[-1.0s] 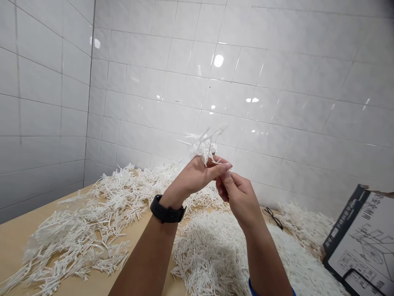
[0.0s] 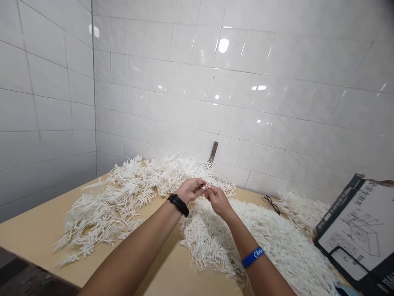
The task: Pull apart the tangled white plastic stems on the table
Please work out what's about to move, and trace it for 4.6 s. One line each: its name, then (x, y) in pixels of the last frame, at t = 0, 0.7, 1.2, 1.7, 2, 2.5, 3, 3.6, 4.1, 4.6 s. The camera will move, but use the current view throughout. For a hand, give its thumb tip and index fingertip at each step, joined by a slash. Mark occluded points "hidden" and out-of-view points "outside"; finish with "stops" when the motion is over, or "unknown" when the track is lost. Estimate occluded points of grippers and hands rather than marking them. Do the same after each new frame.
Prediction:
branched white plastic stem: (198, 176) (182, 188) (189, 194) (186, 194) (183, 195) (194, 205) (194, 206) (201, 211) (202, 211) (198, 212)
right hand: (205, 187)/(210, 199) (219, 216)/(211, 216) (197, 203)/(194, 200) (194, 200)/(193, 204) (208, 169)/(206, 165) (205, 197)/(201, 204) (211, 219)/(208, 209) (217, 217)/(211, 211) (215, 221)/(212, 213) (208, 224)/(198, 213)

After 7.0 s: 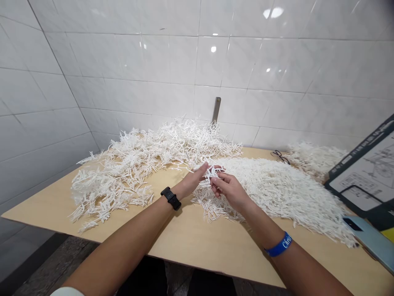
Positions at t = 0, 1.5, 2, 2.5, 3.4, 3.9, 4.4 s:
branched white plastic stem: (209, 171) (199, 170) (200, 170) (200, 169) (205, 179) (206, 176) (201, 175)
right hand: (211, 179)/(212, 186) (216, 176)/(213, 177) (212, 180)/(213, 178) (213, 177)/(211, 175) (215, 180)/(212, 180) (212, 180)/(213, 186) (206, 180)/(215, 192)

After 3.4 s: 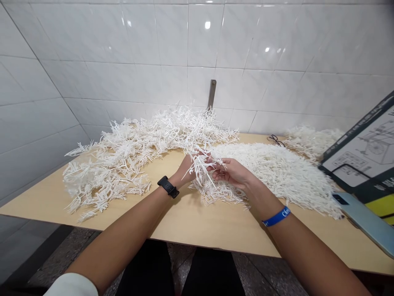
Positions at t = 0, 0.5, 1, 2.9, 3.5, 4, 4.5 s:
branched white plastic stem: (201, 165) (202, 162) (197, 161) hidden (196, 163) (209, 172) (206, 171)
left hand: (212, 161)/(208, 165) (218, 166)/(216, 168) unknown
right hand: (211, 166)/(208, 166) (208, 165)/(209, 172) (202, 166)/(211, 177) (210, 163)/(212, 173) (223, 158)/(214, 153) (211, 163)/(211, 160) (207, 160)/(208, 172)

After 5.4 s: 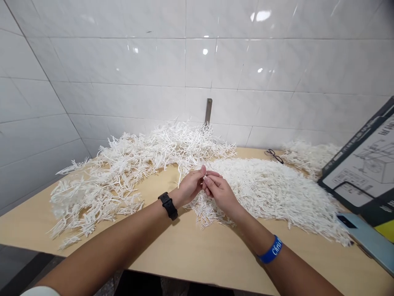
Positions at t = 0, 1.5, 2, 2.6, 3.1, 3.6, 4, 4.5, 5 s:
branched white plastic stem: (192, 169) (189, 175) (190, 175) (182, 172) (186, 172) (183, 181) (186, 184) (181, 180) (185, 184)
left hand: (207, 164)/(219, 178) (204, 184)/(206, 181) (209, 178)/(211, 179) (206, 172)/(204, 178) (206, 172)/(203, 180) (207, 177)/(204, 183) (212, 180)/(205, 182) (206, 174)/(205, 177) (207, 176)/(204, 179)
right hand: (203, 179)/(205, 192) (202, 182)/(205, 182) (212, 173)/(217, 184) (212, 174)/(213, 180) (205, 179)/(210, 188) (207, 176)/(207, 184) (207, 176)/(210, 185) (212, 174)/(214, 178) (208, 180)/(208, 180)

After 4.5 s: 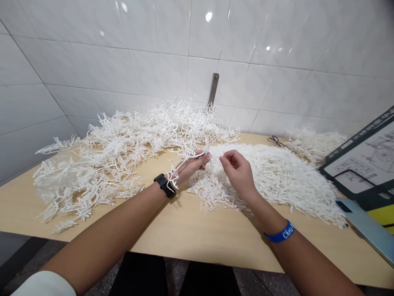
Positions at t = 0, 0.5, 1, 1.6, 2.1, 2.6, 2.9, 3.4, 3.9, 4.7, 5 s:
branched white plastic stem: (185, 164) (189, 169) (196, 175) (195, 172) (204, 173) (209, 172) (189, 165) (202, 169) (202, 166) (214, 168) (222, 154)
left hand: (213, 158)/(210, 161) (214, 160)/(210, 163) (220, 168)/(214, 166) (213, 155)/(210, 157) (220, 163)/(214, 165) (209, 155)/(203, 160) (199, 142)/(203, 145) (211, 153)/(208, 156) (204, 148)/(200, 153) (211, 150)/(210, 154) (217, 153)/(217, 156)
right hand: (220, 158)/(221, 162) (214, 164)/(214, 165) (217, 170)/(227, 176) (225, 158)/(220, 158) (212, 163)/(214, 177) (208, 171)/(213, 184) (216, 163)/(207, 165) (214, 162)/(211, 168) (210, 173)/(208, 182) (220, 158)/(216, 164) (223, 154)/(222, 156)

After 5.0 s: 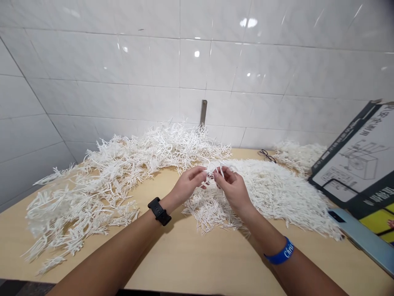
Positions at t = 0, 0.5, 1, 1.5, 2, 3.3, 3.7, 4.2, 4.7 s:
branched white plastic stem: (213, 173) (212, 175) (203, 177) (197, 181) (196, 187) (203, 183) (200, 187) (207, 182) (206, 185)
left hand: (208, 173)/(209, 175) (214, 180)/(214, 191) (208, 174)/(211, 184) (211, 176)/(216, 167) (208, 172)/(219, 173) unknown
right hand: (213, 173)/(214, 174) (219, 173)/(219, 176) (214, 178)/(214, 180) (210, 181)/(209, 183) (207, 182)/(208, 194) (211, 176)/(210, 185) (205, 182)/(203, 192) (212, 176)/(212, 187) (210, 179)/(210, 191)

